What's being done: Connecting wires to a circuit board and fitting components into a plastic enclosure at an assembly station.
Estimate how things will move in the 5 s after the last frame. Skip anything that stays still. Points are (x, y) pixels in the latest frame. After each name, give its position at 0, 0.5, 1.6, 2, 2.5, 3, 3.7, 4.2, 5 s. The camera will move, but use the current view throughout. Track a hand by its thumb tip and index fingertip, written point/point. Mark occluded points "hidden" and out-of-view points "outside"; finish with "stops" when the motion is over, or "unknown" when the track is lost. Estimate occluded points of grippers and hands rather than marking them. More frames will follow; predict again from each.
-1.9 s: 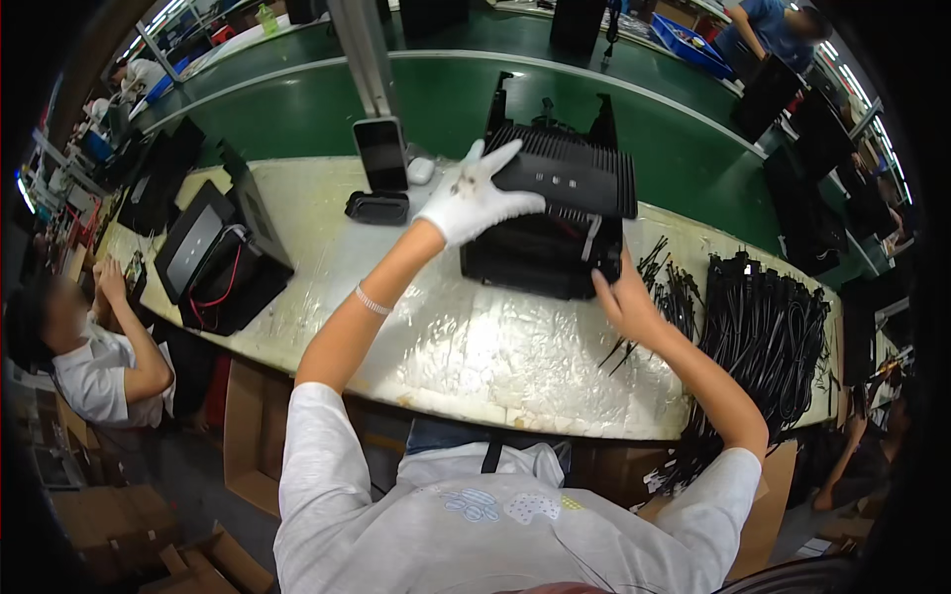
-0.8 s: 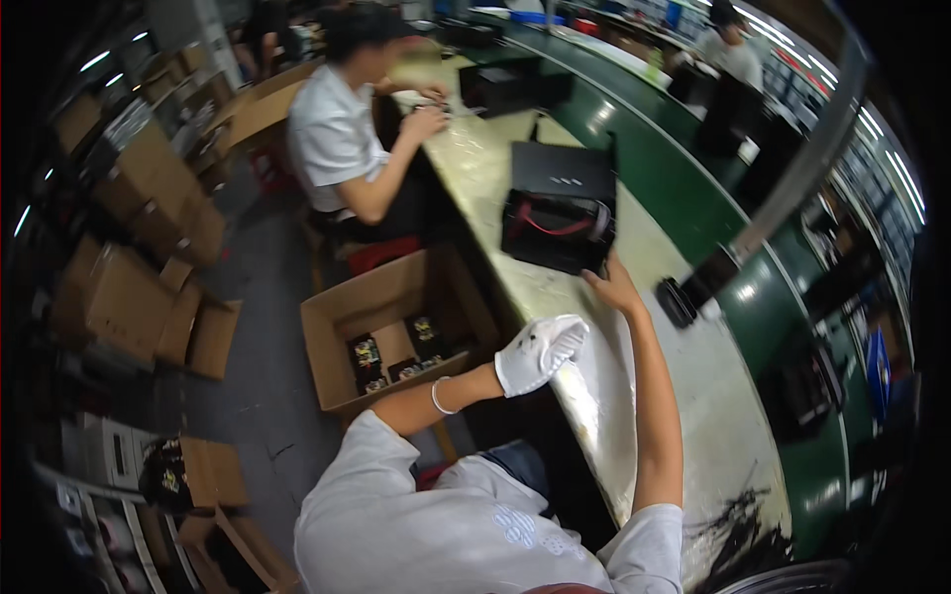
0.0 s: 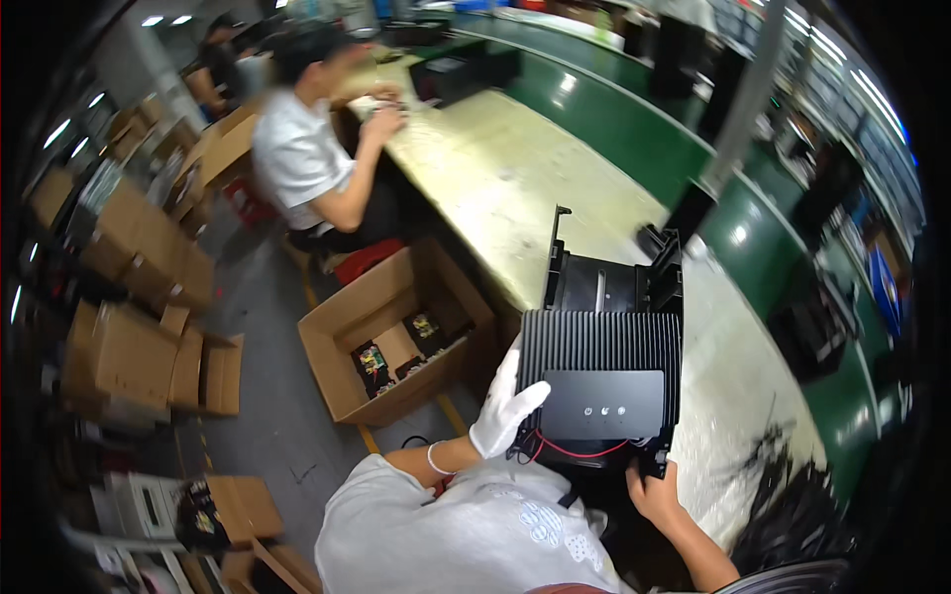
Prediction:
black plastic enclosure: (606, 356) (719, 380) (758, 362) stops
ribbed black lid with circuit board: (602, 376) (734, 363) (662, 442) stops
black power cable with white connector: hidden hidden hidden hidden (792, 557) (830, 549) (759, 384) (756, 391) (769, 401)
left hand: (545, 387)/(532, 329) (691, 332)/(697, 301) (575, 443)/(609, 419) (585, 440)/(616, 415) (587, 433)/(618, 413) (606, 419)/(633, 409) (820, 223)/(826, 220) (821, 283)/(823, 264) (765, 285)/(775, 284)
right hand: (634, 462)/(634, 464) (685, 465)/(689, 465) (744, 521)/(762, 507) (789, 536)/(791, 545) (792, 528)/(803, 533) (830, 559)/(828, 541) (702, 458)/(687, 413) (662, 449)/(663, 444) (692, 450)/(695, 451)

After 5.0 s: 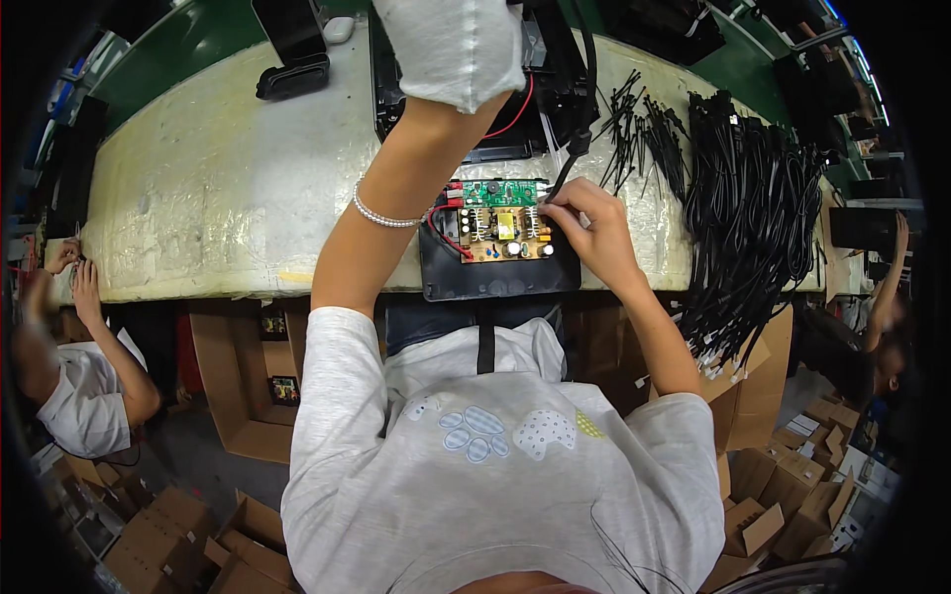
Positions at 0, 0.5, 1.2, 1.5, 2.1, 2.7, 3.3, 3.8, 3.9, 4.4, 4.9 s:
black power cable with white connector: (587, 97) (547, 83) (560, 76) stops
black zip tie: hidden hidden (618, 192) (596, 185) (565, 160) (571, 161) (536, 130) (557, 149) (561, 149) stops
left hand: outside outside (530, 165)/(541, 161) (546, 173)/(547, 160) (528, 160)/(522, 158) (529, 163)/(525, 156) (529, 143)/(523, 143) (533, 147)/(554, 141) (526, 145)/(561, 130) (523, 156)/(556, 134) (527, 160)/(563, 139)
right hand: (548, 208)/(553, 206) (644, 181)/(637, 167) (638, 205)/(631, 193) (599, 183)/(599, 172) (585, 167)/(585, 159) (588, 171)/(590, 161) (550, 151)/(543, 141) (561, 159)/(563, 149) (568, 159)/(567, 150) stops

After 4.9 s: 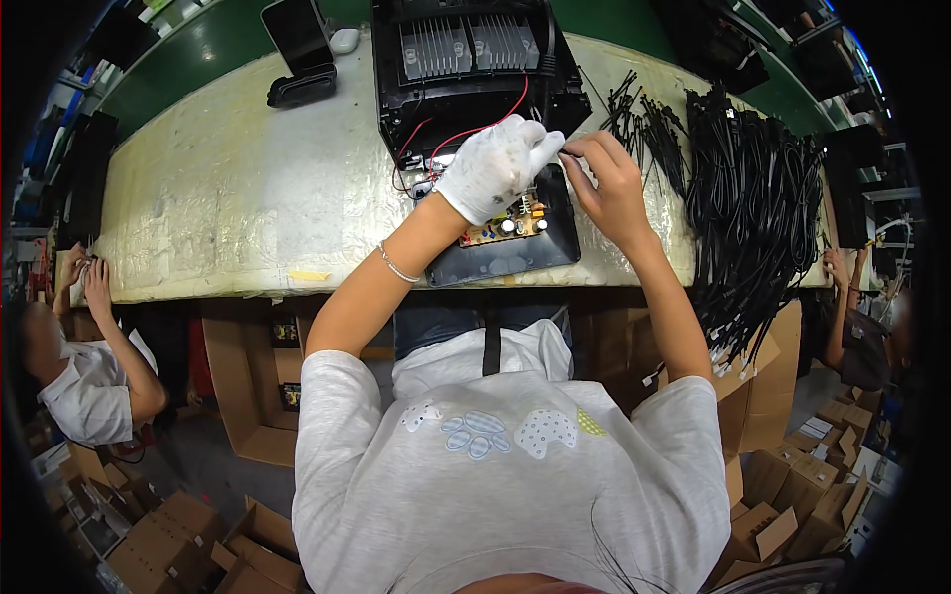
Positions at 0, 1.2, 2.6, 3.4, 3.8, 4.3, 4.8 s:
ribbed black lid with circuit board: (504, 229) (504, 229) (504, 229) (533, 219) (542, 211) stops
left hand: (526, 160)/(561, 138) (549, 149)/(556, 140) (474, 317)/(492, 284) (488, 242)/(469, 197) (494, 214)/(475, 184) (482, 201)/(480, 175) (486, 195)/(482, 169)
right hand: (568, 157)/(570, 148) (604, 156)/(606, 155) (453, 164)/(409, 167) (487, 188)/(506, 159) (510, 163)/(482, 127) (525, 148)/(517, 134) (520, 153)/(519, 143)

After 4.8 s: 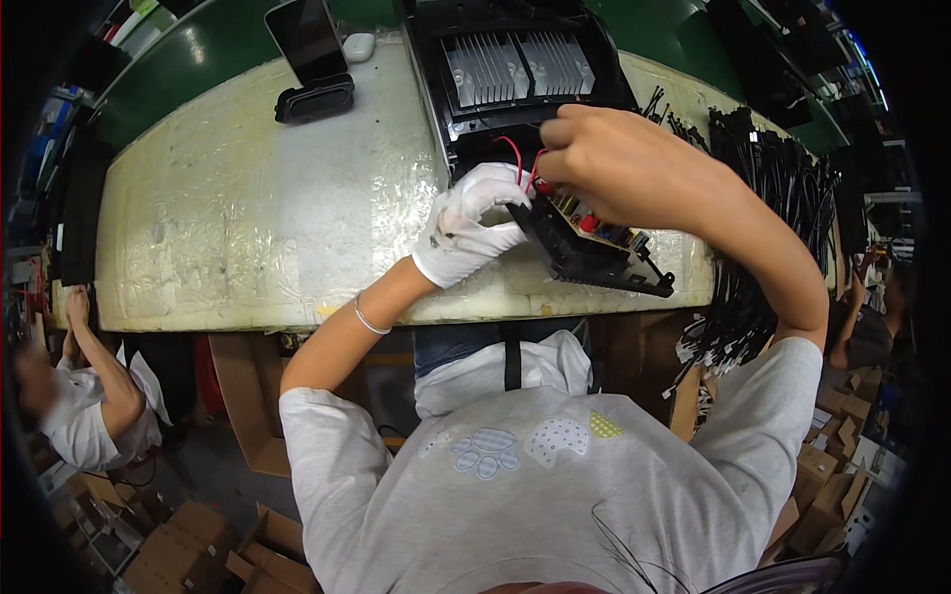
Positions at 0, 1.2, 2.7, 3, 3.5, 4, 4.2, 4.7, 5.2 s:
black plastic enclosure: (523, 86) (523, 86) (523, 86) (523, 86) (534, 83) outside outside stops
black plastic enclosure: (80, 208) (80, 208) (80, 208) (80, 208) (80, 208) (80, 208) (80, 208) (143, 235) (316, 321)
ribbed black lid with circuit board: (591, 248) (609, 249) (601, 231) (519, 40) (526, 34) outside outside stops
ribbed black lid with circuit board: hidden hidden hidden (91, 236) (91, 236) (91, 236) (91, 236) (108, 224) (349, 362)
left hand: (525, 227)/(524, 202) (539, 230)/(537, 196) (524, 242)/(531, 226) (471, 21)/(388, 0) (529, 66)/outside outside outside/(359, 33) (157, 373)/(162, 352) (336, 426)/(276, 392)
right hand: (569, 191)/(569, 182) (591, 212)/(586, 201) (662, 280)/(685, 260) outside (607, 123)/(616, 69) outside (478, 32)/outside (216, 198)/(201, 179) (510, 324)/(475, 264)

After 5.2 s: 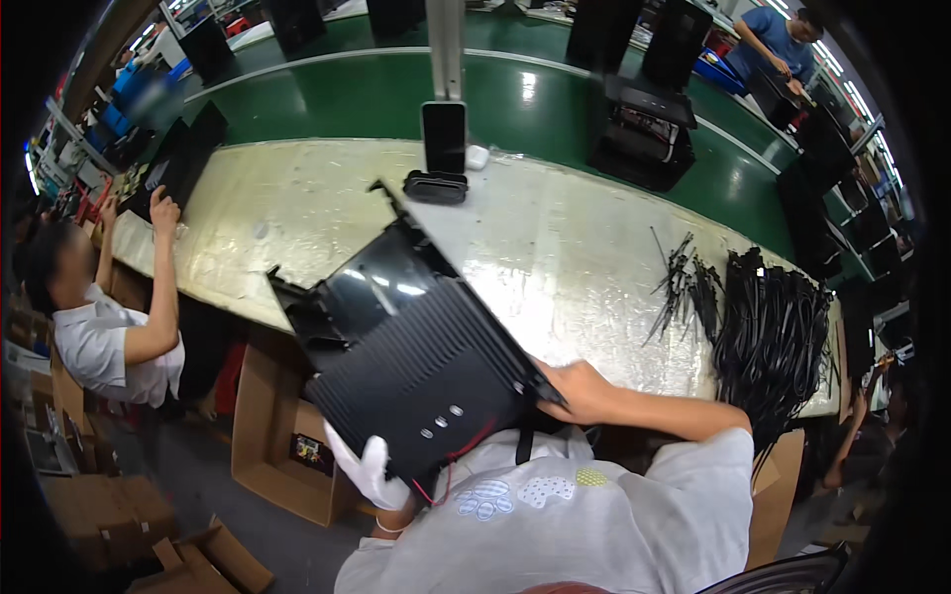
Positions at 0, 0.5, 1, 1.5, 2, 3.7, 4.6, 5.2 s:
black plastic enclosure: (409, 342) (565, 253) (585, 246) stops
ribbed black lid with circuit board: (423, 379) (576, 226) (592, 340) (556, 375) (572, 377) stops
black power cable with white connector: hidden hidden hidden (792, 343) (724, 332) (628, 317) (619, 304) (586, 269)
left hand: (377, 439)/(331, 397) (513, 221)/(501, 176) (512, 321)/(505, 323) (499, 433)/(493, 387) (694, 347)/(698, 312) (617, 58)/(634, 74) (577, 57)/(588, 64) (589, 107)/(582, 118)
right hand: (539, 405)/(524, 349) (608, 332)/(612, 314) (630, 332)/(634, 314) (780, 344)/(787, 351) (725, 351)/(730, 354) (602, 347)/(602, 336) (594, 344)/(594, 336) (642, 286)/(641, 280)

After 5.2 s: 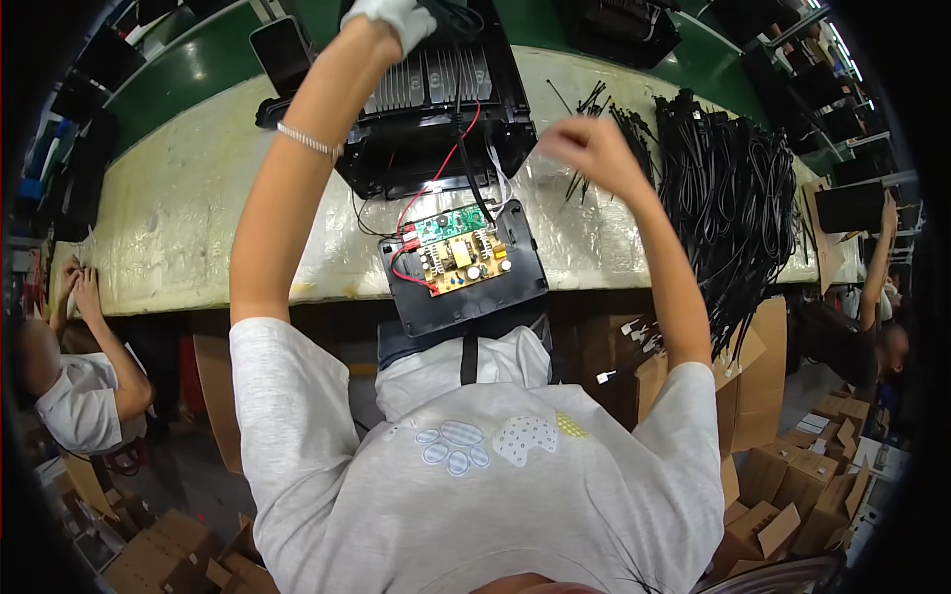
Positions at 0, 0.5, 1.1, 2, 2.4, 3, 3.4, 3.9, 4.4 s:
black power cable with white connector: (462, 134) (485, 130) stops
black zip tie: hidden (568, 72) (529, 182) (511, 185) (478, 178) (515, 181) (513, 180) (516, 181) (524, 176)
left hand: outside (501, 214)/(476, 187) (485, 192)/(484, 183) (476, 186)/(468, 180) (469, 186)/(459, 181) (493, 192)/(511, 177) (474, 197)/(506, 176) (484, 194)/(512, 178) (511, 187)/(519, 172)
right hand: (550, 144)/(550, 138) (562, 89)/(570, 86) (517, 187)/(510, 187) (526, 190)/(528, 182) (506, 200)/(501, 191) (520, 190)/(519, 177) stops

